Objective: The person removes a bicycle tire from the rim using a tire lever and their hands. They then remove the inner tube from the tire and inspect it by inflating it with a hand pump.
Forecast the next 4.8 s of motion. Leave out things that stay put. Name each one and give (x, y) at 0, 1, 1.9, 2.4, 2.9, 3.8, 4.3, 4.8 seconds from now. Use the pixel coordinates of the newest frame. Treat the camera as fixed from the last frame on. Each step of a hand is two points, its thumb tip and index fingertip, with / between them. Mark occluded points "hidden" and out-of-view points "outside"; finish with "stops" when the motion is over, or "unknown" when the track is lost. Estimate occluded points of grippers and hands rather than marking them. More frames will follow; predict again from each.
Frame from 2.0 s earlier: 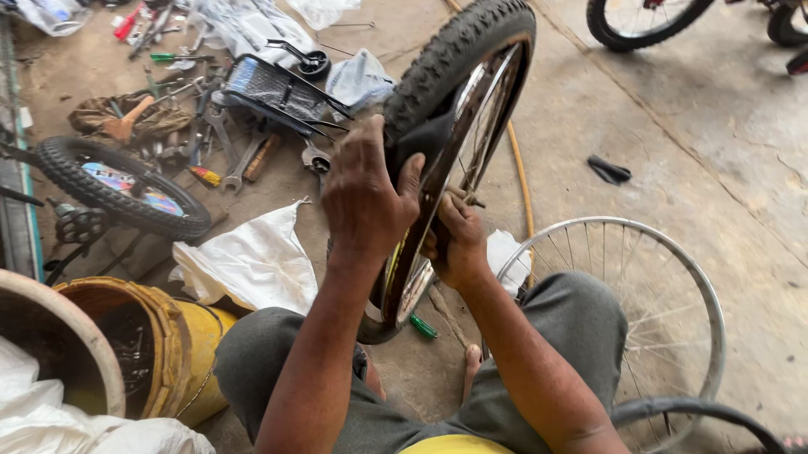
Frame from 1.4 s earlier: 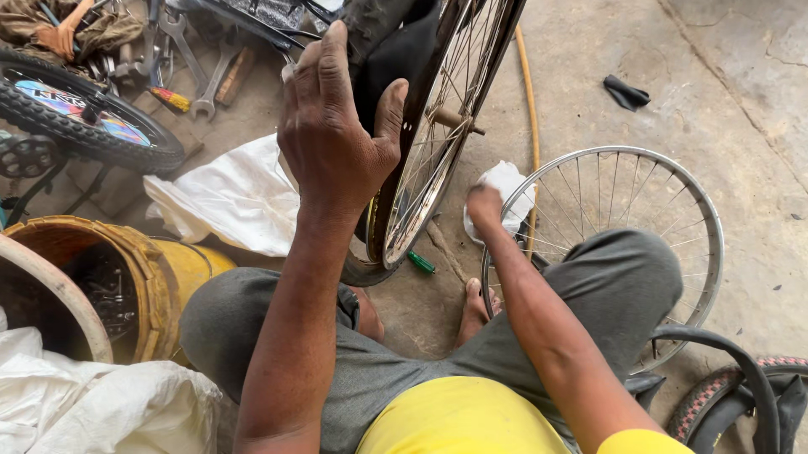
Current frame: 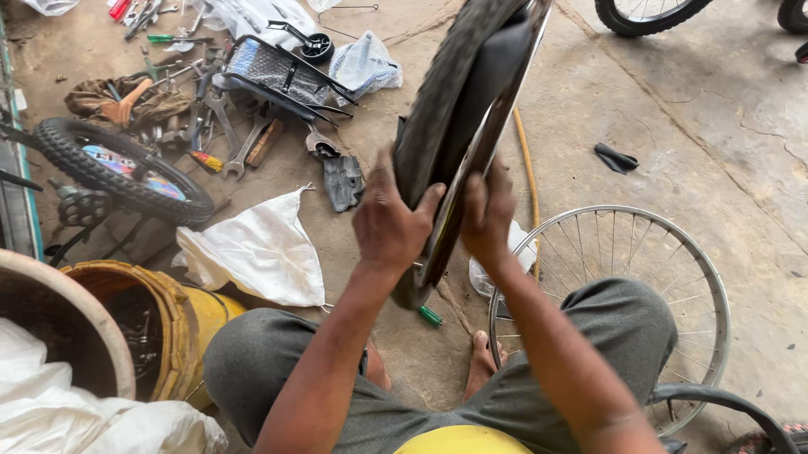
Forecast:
black knobby bicycle tire: (436, 126) (428, 146) (389, 142) (378, 186) stops
rusty spoked wheel with dark rim strip: (480, 145) (497, 170) (552, 177) (499, 142) (474, 171) (473, 194) (530, 211) (532, 210)
black inner tube: (492, 76) (457, 112) (435, 127) (400, 164) stops
left hand: (443, 186)/(380, 140) (401, 164)/(358, 137) (327, 176)/(266, 163) (463, 216)/(442, 181) (452, 234)/(445, 200) (431, 228)/(428, 238) (488, 287)/(461, 270) (488, 289)/(467, 279)
right hand: (474, 175)/(472, 154) (513, 124)/(514, 111) (627, 117)/(609, 89) (550, 112)/(529, 116) (538, 118)/(532, 118) (516, 131)/(505, 132) (580, 143)/(560, 147) (577, 143)/(559, 145)

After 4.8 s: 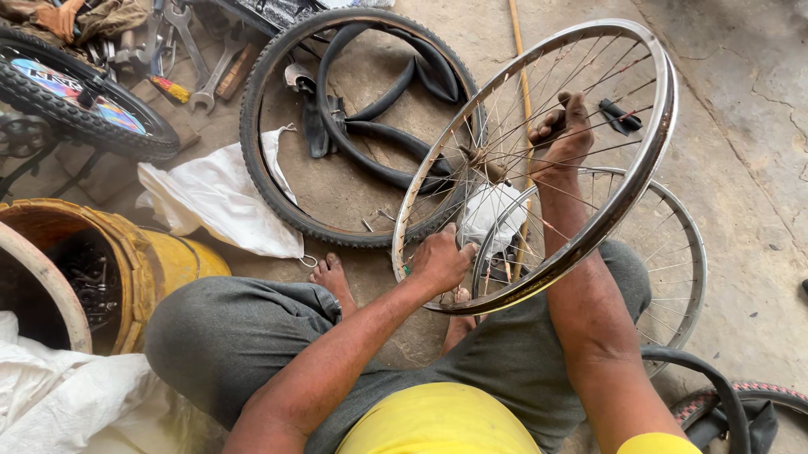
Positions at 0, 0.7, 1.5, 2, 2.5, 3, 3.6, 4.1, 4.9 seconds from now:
rusty spoked wheel with dark rim strip: (528, 166) (395, 118) (93, 144) (111, 169) (81, 171) (109, 159) (114, 175) stops
black inner tube: (385, 107) (385, 107) (385, 107) (379, 110) (372, 102) (351, 101) (341, 130) (383, 185) (389, 209)
left hand: (474, 247)/(453, 235) (391, 117)/(350, 78) (43, 148)/outside outside outside (30, 157)/outside (273, 126)/(257, 145) (374, 201)/(353, 211) (383, 255)/(360, 238)
right hand: (586, 94)/(565, 95) (425, 86)/(431, 70) (440, 134)/(445, 132) (434, 184)/(440, 178) (419, 205)/(420, 174) (399, 180)/(407, 179) (376, 185)/(378, 188) (359, 298)/(355, 286) (389, 348)/(381, 352)

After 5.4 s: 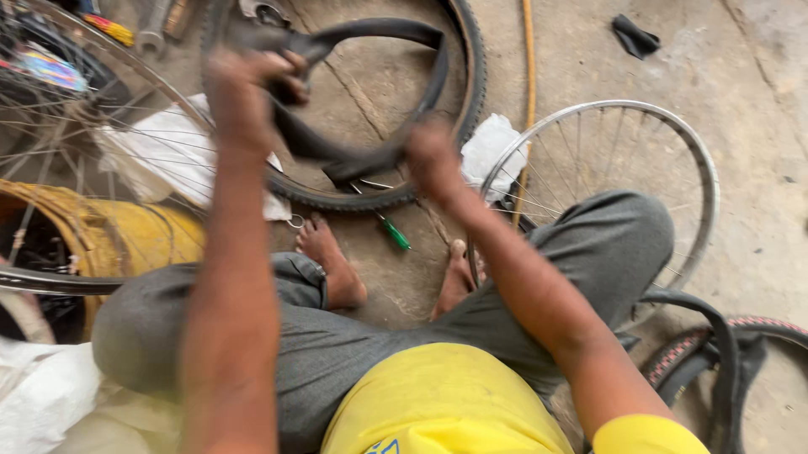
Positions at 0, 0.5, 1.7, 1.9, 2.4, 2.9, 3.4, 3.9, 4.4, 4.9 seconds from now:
black inner tube: (360, 107) (373, 126) (367, 127) (368, 132) (373, 122) (367, 98) (352, 107) (358, 125) stops
left hand: (260, 56)/(292, 66) (338, 170)/(338, 176) (344, 151)/(345, 153) (345, 155)/(351, 164) (353, 161)/(358, 168) (329, 108)/(320, 106) (364, 113)/(355, 106) (383, 139)/(363, 138) (382, 138)/(377, 124) (383, 141)/(379, 130)
right hand: (404, 145)/(400, 132) (445, 156)/(447, 155) (497, 162)/(504, 149) (458, 188)/(471, 184) (439, 194)/(442, 189) (444, 166)/(441, 161) (487, 111)/(481, 111) (422, 132)/(422, 124) (416, 139)/(407, 127) (413, 140)/(402, 132)

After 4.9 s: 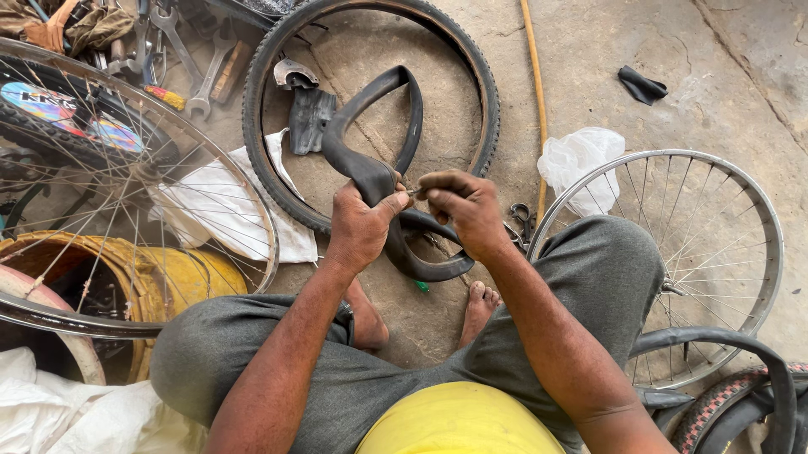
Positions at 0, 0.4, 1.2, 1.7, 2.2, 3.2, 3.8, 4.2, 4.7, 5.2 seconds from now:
black inner tube: (385, 179) (388, 177) (389, 159) (390, 161) (388, 164) (396, 167) (396, 167) (395, 167) (392, 170) (402, 166)
left hand: (404, 196)/(401, 185) (406, 197)/(401, 185) (421, 162)/(415, 150) (419, 161)/(412, 160) (417, 164)/(410, 163) (427, 174)/(421, 177) (432, 176)/(422, 181) (431, 179)/(421, 186) (429, 182)/(428, 181) (428, 187)/(413, 181)
right hand: (432, 192)/(422, 185) (427, 194)/(422, 189) (469, 140)/(461, 141) (456, 152)/(446, 143) (447, 159)/(445, 151) (439, 163)/(437, 181) (440, 157)/(426, 148) (436, 163)/(426, 149) (433, 169)/(423, 153) (451, 164)/(441, 166)

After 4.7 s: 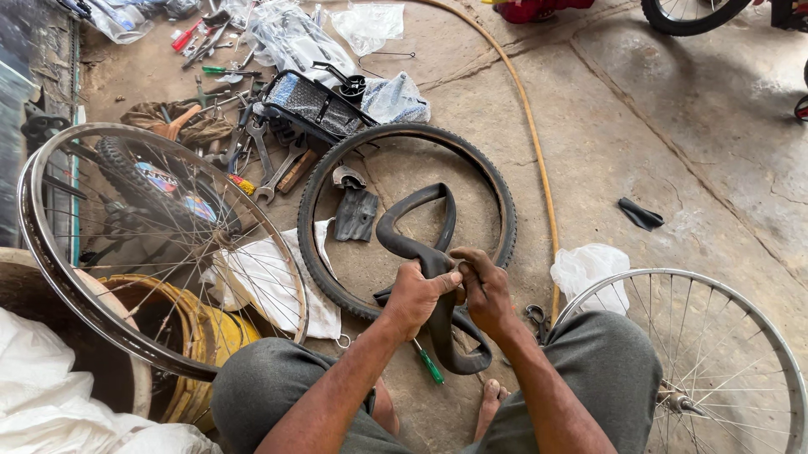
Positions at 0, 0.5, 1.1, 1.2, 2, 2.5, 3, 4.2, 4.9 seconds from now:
black inner tube: (429, 262) (435, 261) (421, 263) (420, 264) (425, 263) (415, 256) (439, 253) (446, 243) (415, 246)
yellow air hose: (535, 132) (535, 132) (535, 132) (516, 139) (511, 145) (590, 156) (603, 177) (537, 130) (525, 132)
left hand: (460, 275)/(459, 274) (457, 281)/(445, 274) (455, 271)/(448, 272) (448, 275)/(440, 282) (459, 278)/(445, 285) (440, 260)/(430, 261) (467, 248)/(456, 258) (469, 234)/(455, 223) (435, 230)/(429, 228)
right hand: (463, 265)/(455, 252) (476, 265)/(467, 265) (517, 311)/(550, 312) (522, 314)/(554, 316) (518, 280)/(533, 274) (588, 216)/(580, 215) (512, 232)/(507, 222) (516, 197)/(516, 166) (531, 194)/(530, 173)

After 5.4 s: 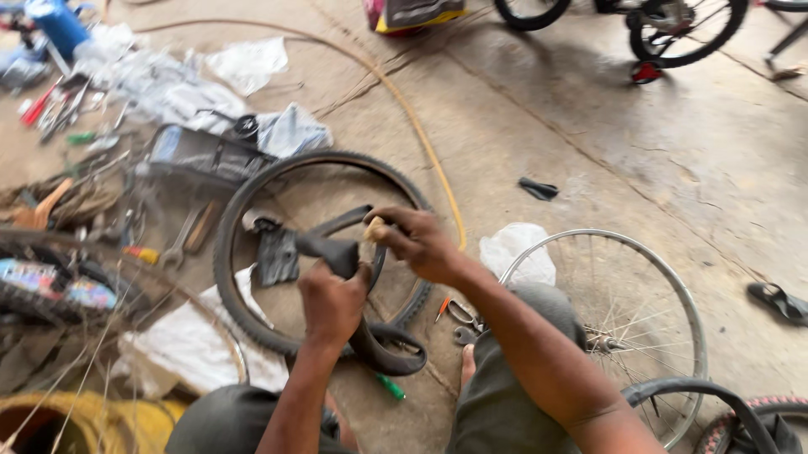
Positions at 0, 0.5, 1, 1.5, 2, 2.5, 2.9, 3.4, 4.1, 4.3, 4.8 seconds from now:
black inner tube: (353, 271) (337, 278) (333, 278) (329, 279) (337, 272) (341, 280) (303, 197) (340, 203) (330, 219) stops
yellow air hose: (436, 164) (401, 152) (393, 150) (390, 150) (413, 145) (412, 143) (405, 123) (414, 166) (425, 187) stops
left hand: (367, 260)/(353, 267) (350, 249)/(343, 246) (350, 248)/(341, 245) (348, 249)/(340, 245) (339, 250)/(333, 252) (337, 257)/(329, 255) (339, 256)/(328, 253) (343, 256)/(331, 256) (336, 269)/(324, 263) stops
right hand: (376, 227)/(368, 220) (389, 211)/(373, 213) (383, 215)/(365, 222) (378, 219)/(362, 224) (361, 232)/(349, 238) (356, 241)/(346, 250) (356, 238)/(344, 246) (362, 235)/(351, 244) (354, 251)/(344, 263) stops

